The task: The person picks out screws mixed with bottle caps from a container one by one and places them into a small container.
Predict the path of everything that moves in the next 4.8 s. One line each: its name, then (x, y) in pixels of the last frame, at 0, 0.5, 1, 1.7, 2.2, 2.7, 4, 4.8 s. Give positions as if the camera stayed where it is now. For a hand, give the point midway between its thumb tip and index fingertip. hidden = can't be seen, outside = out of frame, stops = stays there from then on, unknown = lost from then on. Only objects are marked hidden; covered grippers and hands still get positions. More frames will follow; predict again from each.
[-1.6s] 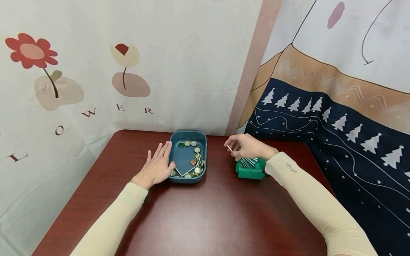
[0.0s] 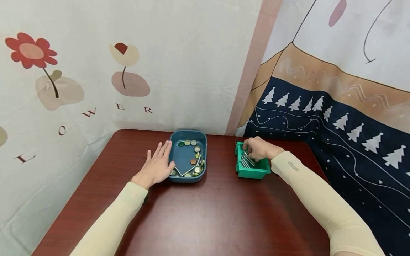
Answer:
long silver screw: (188, 171) (188, 171) (188, 171) (188, 171) (188, 171) (183, 169) (188, 159) (199, 159)
right hand: (240, 153) (236, 146) (214, 151) (179, 166) (180, 171) (180, 169) (180, 161) (192, 160)

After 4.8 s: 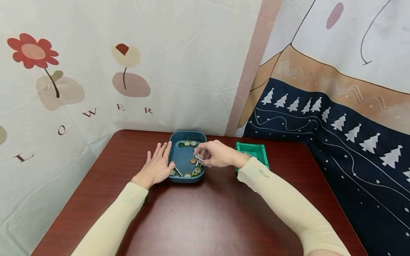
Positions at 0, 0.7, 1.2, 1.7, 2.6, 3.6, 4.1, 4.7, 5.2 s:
long silver screw: (199, 159) (218, 154) (232, 153) (237, 154) (245, 154) (244, 157) (245, 158) hidden hidden
right hand: (192, 160) (211, 157) (224, 155) (230, 154) (239, 154) (239, 157) (239, 158) (237, 153) (232, 153)

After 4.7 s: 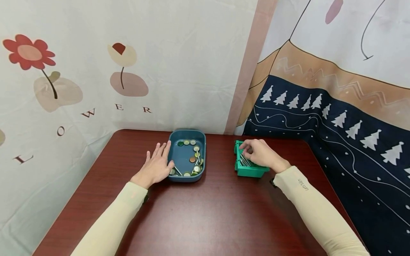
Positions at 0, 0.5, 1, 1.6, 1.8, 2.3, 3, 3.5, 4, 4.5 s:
right hand: (237, 152) (232, 152) (225, 152) (217, 155) (214, 156) (202, 159) (188, 165) (181, 166) (175, 166) (168, 167)

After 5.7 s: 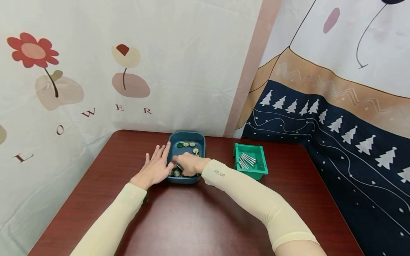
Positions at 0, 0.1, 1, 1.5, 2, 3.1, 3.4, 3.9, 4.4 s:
long silver screw: (179, 168) (179, 168) (179, 162) (181, 161) (184, 160) (194, 157) (196, 157) (203, 156) (208, 155)
right hand: (172, 168) (172, 168) (171, 164) (173, 161) (176, 160) (186, 158) (188, 158) (195, 157) (200, 156)

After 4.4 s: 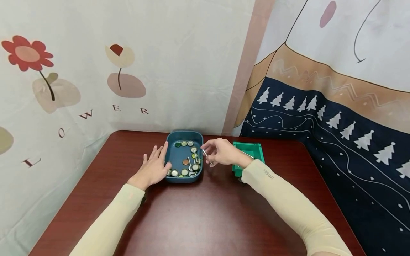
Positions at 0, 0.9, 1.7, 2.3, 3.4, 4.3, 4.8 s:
long silver screw: (206, 154) (218, 152) (230, 150) (237, 150) (242, 152) (242, 156) hidden
right hand: (198, 155) (211, 153) (223, 151) (231, 150) (236, 153) (236, 156) (233, 153)

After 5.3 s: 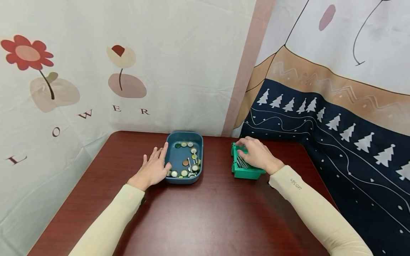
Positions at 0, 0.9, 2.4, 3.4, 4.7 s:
long silver screw: (190, 164) (190, 164) (190, 164) hidden (179, 161)
right hand: (231, 149) (219, 149) (187, 158) (179, 168) (171, 163)

